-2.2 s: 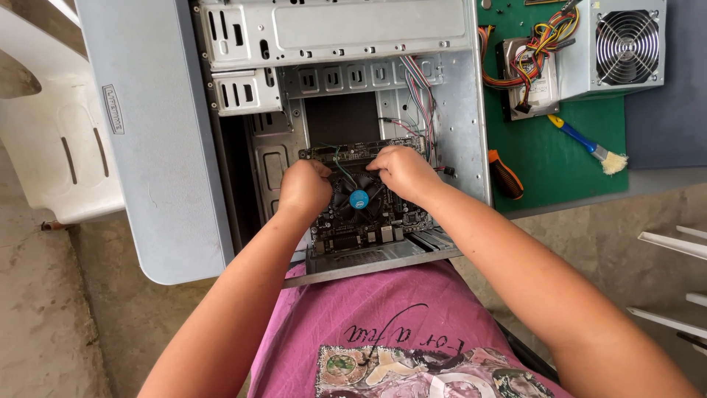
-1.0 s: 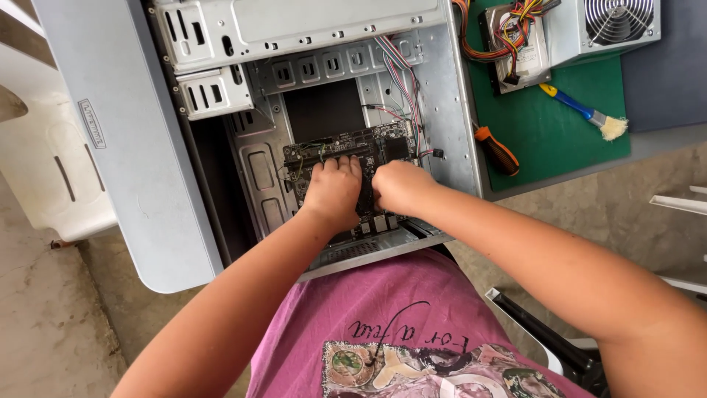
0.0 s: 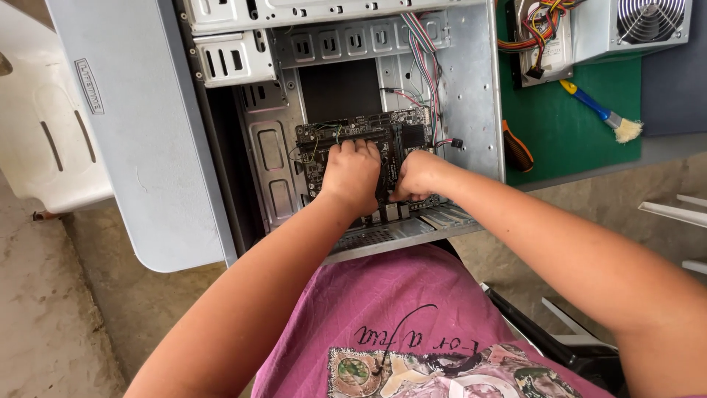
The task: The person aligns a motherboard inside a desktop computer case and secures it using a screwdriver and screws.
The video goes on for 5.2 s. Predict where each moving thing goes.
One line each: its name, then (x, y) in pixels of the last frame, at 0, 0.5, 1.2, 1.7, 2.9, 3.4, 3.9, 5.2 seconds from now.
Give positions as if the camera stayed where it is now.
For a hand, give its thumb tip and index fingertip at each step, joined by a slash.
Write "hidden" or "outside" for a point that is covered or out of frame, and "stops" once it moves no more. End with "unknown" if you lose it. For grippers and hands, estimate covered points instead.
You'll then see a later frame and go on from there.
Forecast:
left hand: (364, 186)/(368, 146) (366, 188)/(367, 150) (361, 194)/(366, 151) (330, 170)/(321, 154) (340, 197)/(334, 196) (320, 205)/(316, 213) (336, 212)/(332, 222) (317, 188)/(316, 185)
right hand: (390, 201)/(398, 195) (385, 201)/(391, 191) (404, 187)/(398, 184) (430, 150)/(422, 142) (371, 187)/(381, 142) (352, 195)/(376, 161) (381, 185)/(379, 180) (411, 126)/(407, 115)

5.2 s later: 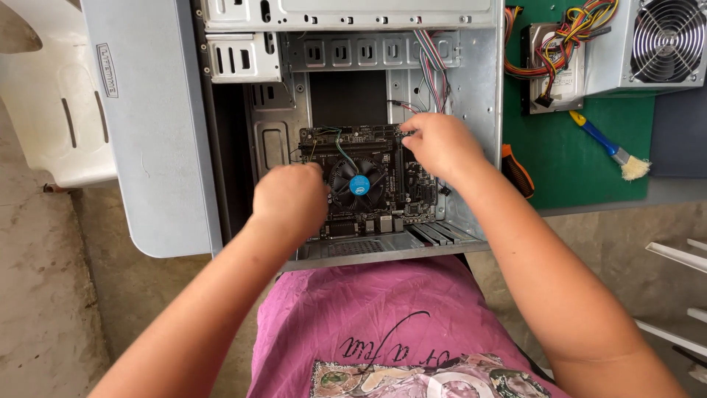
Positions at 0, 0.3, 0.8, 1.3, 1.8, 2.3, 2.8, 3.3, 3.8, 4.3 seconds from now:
left hand: (309, 191)/(309, 188) (293, 200)/(299, 206) (304, 238)/(284, 256) (361, 194)/(377, 165) (360, 193)/(366, 165) (361, 172)/(364, 166) (363, 171)/(363, 166) (361, 174)/(361, 166) (363, 176)/(364, 164) (349, 209)/(364, 153)
right hand: (409, 140)/(407, 129) (404, 148)/(402, 140) (409, 145)/(406, 146) (413, 139)/(404, 138) (404, 120)/(394, 119) (381, 157)/(376, 157) (382, 159)/(382, 162) (388, 148)/(393, 154) (379, 157)/(383, 166) (389, 157)/(388, 163)

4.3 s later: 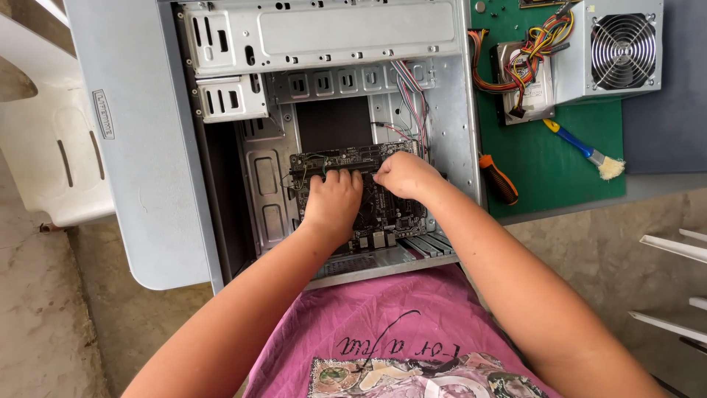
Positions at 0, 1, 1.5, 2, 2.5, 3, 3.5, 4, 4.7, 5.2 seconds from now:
thin multicolored CPU fan cable: (325, 164) (325, 164) (325, 164) (325, 164) (325, 164) (329, 175) (329, 176) (333, 181) (334, 183) (328, 176)
left hand: (344, 229)/(354, 175) (348, 218)/(352, 183) (343, 215)/(349, 187) (345, 217)/(349, 189) (345, 217)/(350, 187) (311, 167)/(312, 164) (301, 182)/(306, 187) (311, 170)/(310, 179) (313, 191)/(311, 201) (298, 172)/(295, 184)
right hand: (377, 178)/(377, 183) (372, 180)/(364, 180) (373, 174)/(365, 179) (374, 177)/(367, 176) (368, 178)/(362, 178) (346, 221)/(357, 183) (346, 227)/(358, 186) stops

